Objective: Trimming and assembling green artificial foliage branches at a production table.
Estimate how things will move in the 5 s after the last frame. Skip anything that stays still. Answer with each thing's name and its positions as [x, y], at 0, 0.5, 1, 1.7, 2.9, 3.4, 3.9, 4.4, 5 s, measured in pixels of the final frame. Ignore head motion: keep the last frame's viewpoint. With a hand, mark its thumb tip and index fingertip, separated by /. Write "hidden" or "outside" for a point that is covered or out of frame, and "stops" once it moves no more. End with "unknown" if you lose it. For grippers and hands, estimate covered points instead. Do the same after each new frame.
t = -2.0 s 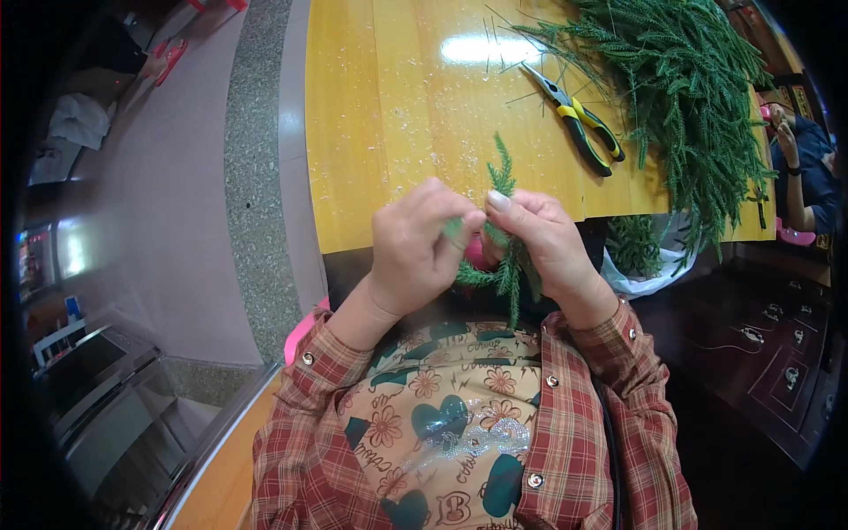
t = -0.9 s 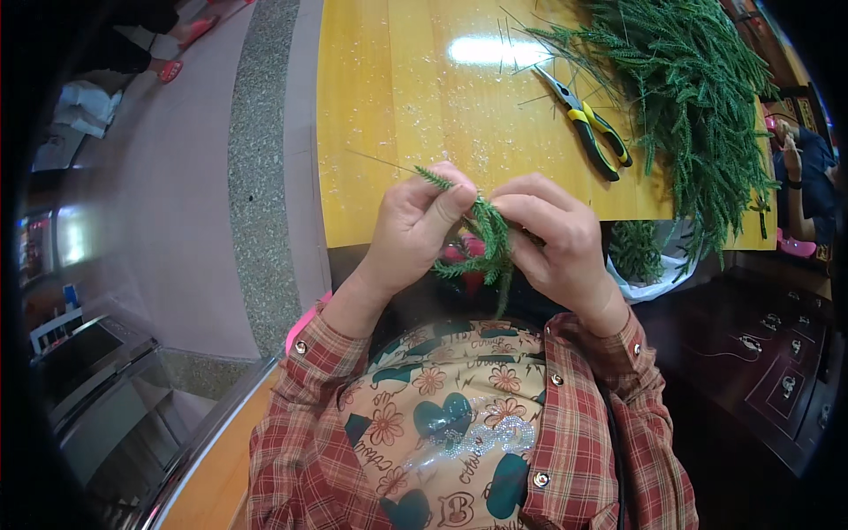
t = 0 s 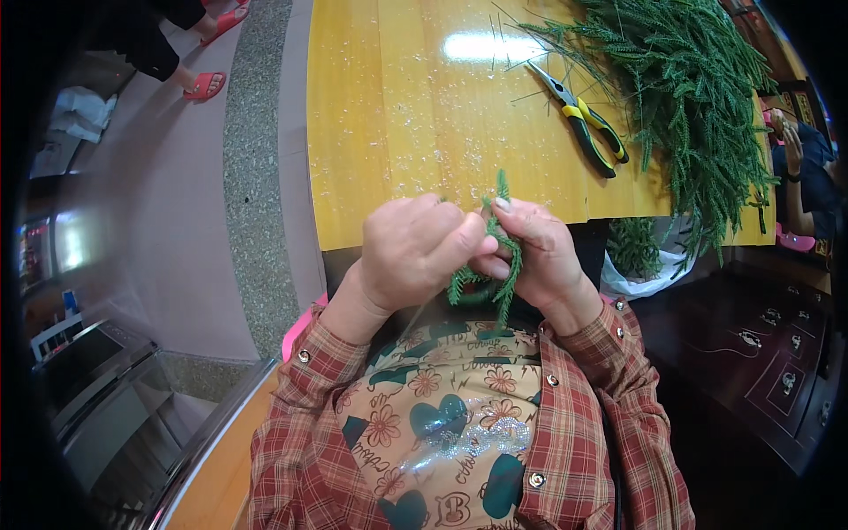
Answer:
green artificial foliage sprig: [493, 258] [512, 190] [448, 132] [428, 132] [429, 137] [451, 154] [435, 141] stops
yellow and black needle-nose pliers: [576, 111] [576, 111] [576, 111] [598, 94] [510, 212] [506, 204] [488, 180] [486, 186] [487, 174]
left hand: [489, 236]/[474, 224] [442, 158]/[453, 150] [430, 171]/[441, 164] [442, 177]/[433, 168] [448, 187]/[430, 171] [470, 208]/[465, 191] [460, 196]/[454, 176] [458, 200]/[455, 181] [440, 193]/[444, 180]
right hand: [504, 191]/[499, 235] [558, 157]/[531, 180] [478, 204]/[471, 181] [599, 120]/[600, 122] [523, 287]/[546, 258] [516, 279]/[540, 250] [494, 213]/[506, 176] [495, 199]/[500, 155] [477, 208]/[470, 168]

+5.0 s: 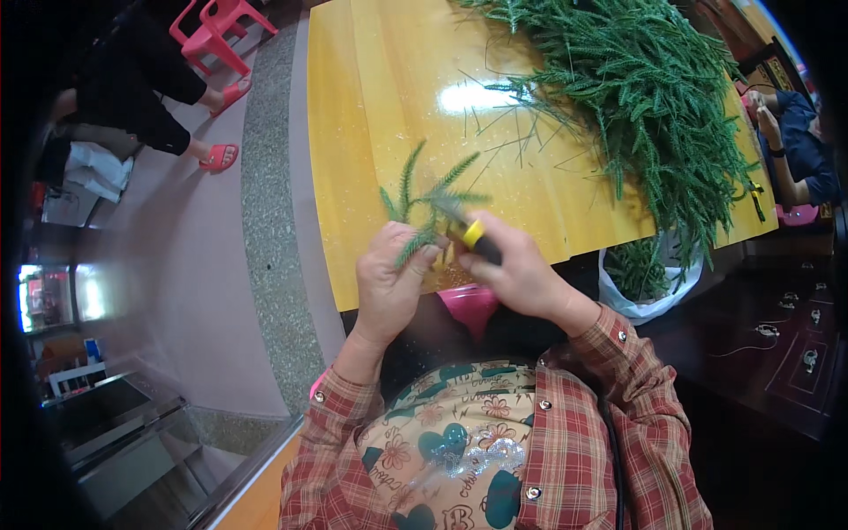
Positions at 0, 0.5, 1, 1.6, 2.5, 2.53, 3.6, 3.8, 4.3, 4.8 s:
green artificial foliage sprig: [421, 209] [383, 189] [389, 198] [416, 221] [420, 141] [411, 115] [434, 88] stops
yellow and black needle-nose pliers: [470, 232] [555, 123] [513, 127] [466, 186] stops
green artificial foliage sprig: hidden hidden hidden hidden hidden hidden [582, 56] [444, 159] [396, 226] [382, 228]
left hand: [434, 253]/[436, 242] [402, 228]/[401, 218] [406, 236]/[403, 225] [425, 251]/[413, 244] [422, 262]/[352, 201] [412, 253]/[352, 201] [417, 252]/[415, 243] [410, 225]/[423, 203] [380, 218]/[395, 199] [346, 217]/[357, 197]
right hand: [468, 261]/[457, 228] [559, 151]/[561, 122] [513, 160]/[518, 128] [472, 223]/[460, 180] [456, 138]/[451, 136] [451, 126]/[446, 120] [672, 133]/[672, 117] [570, 196]/[562, 178] [510, 251]/[499, 236] [491, 277]/[478, 262]

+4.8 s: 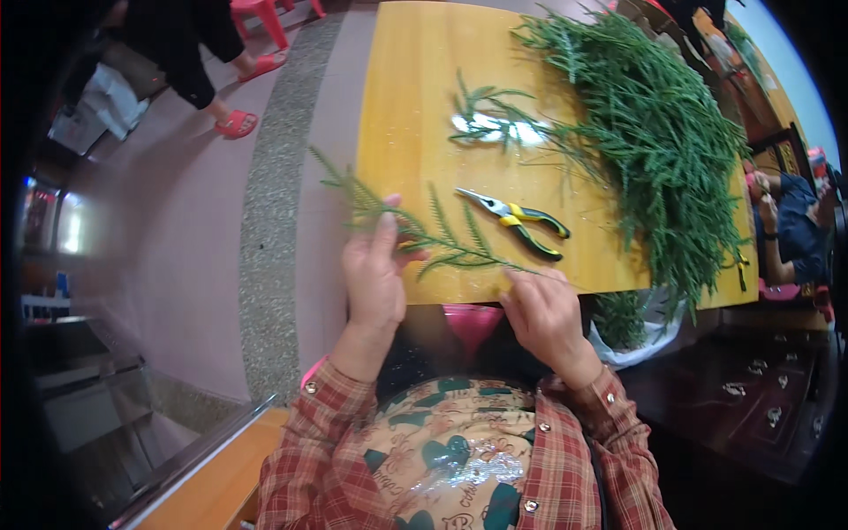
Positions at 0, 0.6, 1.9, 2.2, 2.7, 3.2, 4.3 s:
green artificial foliage sprig: [417, 235] [426, 244] [428, 251] [428, 252] [457, 249] [471, 262] [472, 282]
left hand: [386, 216]/[397, 199] [417, 223]/[407, 217] [421, 233]/[402, 236] [420, 233]/[401, 236] [441, 243]/[432, 232] [457, 261]/[456, 255] [470, 270]/[462, 261]
right hand: [508, 301]/[501, 285] [496, 281]/[490, 285] [492, 286]/[485, 258] [493, 291]/[484, 262] [508, 266]/[496, 234] [498, 260]/[498, 245] [490, 279]/[496, 276]

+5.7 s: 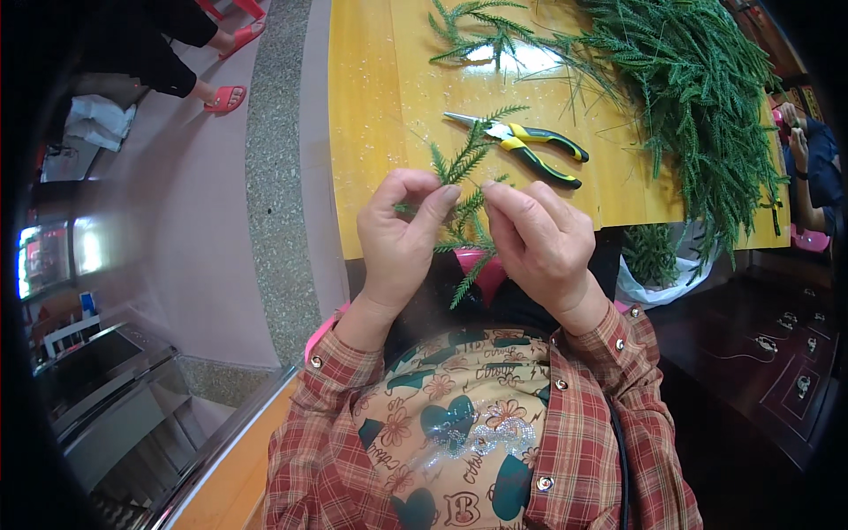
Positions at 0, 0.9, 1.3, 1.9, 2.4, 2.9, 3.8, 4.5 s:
green artificial foliage sprig: [462, 205] [426, 208] [421, 209] [473, 233] [470, 234] [475, 234] [459, 218] [467, 219]
left hand: [452, 191]/[438, 193] [408, 171]/[393, 179] [402, 168]/[387, 177] [469, 213]/[463, 213] [464, 216]/[452, 199] [475, 223]/[456, 209] [453, 196]/[444, 200] [459, 199]/[452, 204]
right hand: [498, 199]/[495, 189] [500, 230]/[492, 222] [495, 239]/[484, 227] [500, 213]/[498, 204] [491, 215]/[495, 211] [495, 219]/[505, 219] [479, 237]/[475, 205] [496, 203]/[483, 169]

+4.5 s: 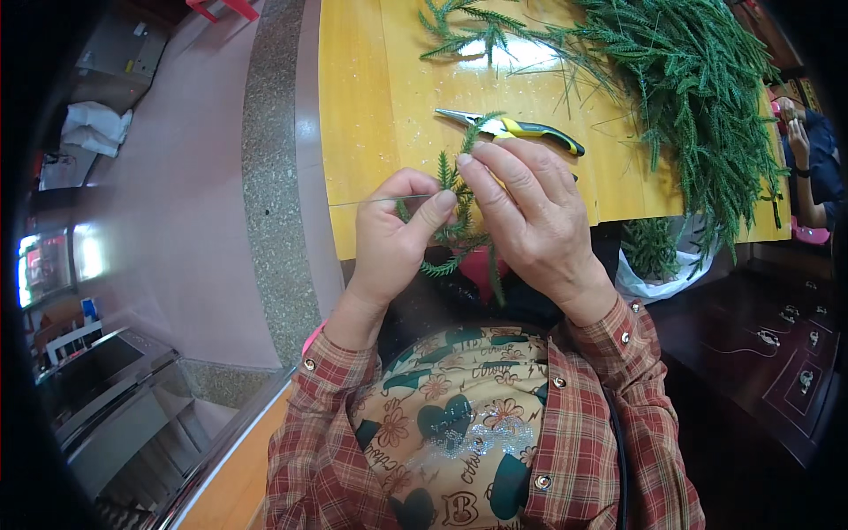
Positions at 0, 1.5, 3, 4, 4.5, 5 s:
green artificial foliage sprig: [460, 216] [479, 221] [466, 240] [484, 239] [460, 236] [474, 223]
left hand: [452, 196]/[445, 201] [459, 202]/[459, 214] [458, 204]/[463, 210] [484, 223]/[472, 222] [454, 195]/[460, 212] [444, 197]/[470, 186]
right hand: [489, 199]/[474, 165] [482, 195]/[486, 199] [498, 228]/[487, 211] [492, 189]/[474, 195] [493, 206]/[486, 182] [510, 203]/[515, 190]

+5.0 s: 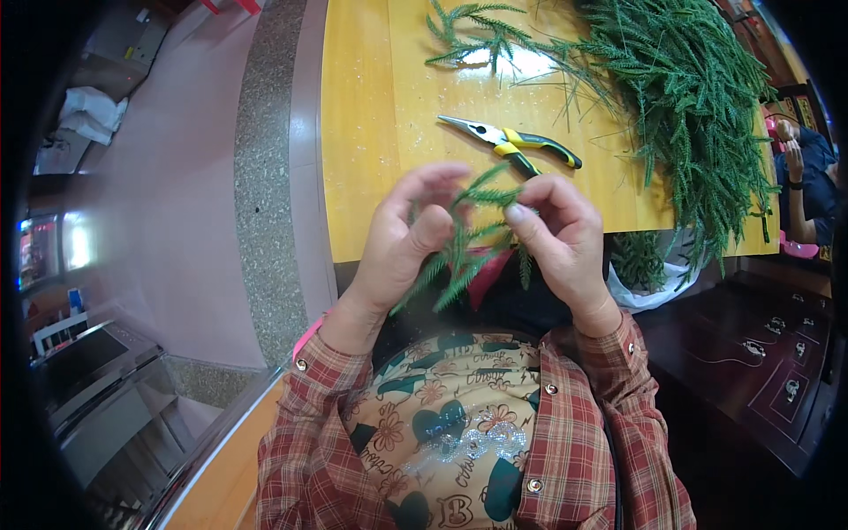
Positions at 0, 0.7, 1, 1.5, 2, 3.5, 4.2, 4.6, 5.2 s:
yellow and black needle-nose pliers: [509, 143] [509, 143] [509, 143] [508, 146] [523, 131] [500, 210] [490, 200] [492, 204] [498, 176]
green artificial foliage sprig: [470, 232] [450, 174] [443, 164] [445, 165] [425, 153] [433, 167] [435, 159] [437, 164] [423, 158]
left hand: [444, 206]/[469, 196] [461, 215]/[469, 196] [426, 190]/[444, 178] [425, 191]/[444, 172] [424, 196]/[436, 187] [457, 211]/[449, 198] [446, 212]/[447, 197] [456, 219]/[457, 204] [441, 206]/[439, 192]
right hand: [507, 214]/[512, 201] [471, 226]/[484, 213] [489, 229]/[503, 209] [539, 181]/[549, 162] [529, 157]/[533, 152] [509, 266]/[528, 238] [500, 229]/[504, 186] [500, 216]/[500, 172] [477, 224]/[478, 193]

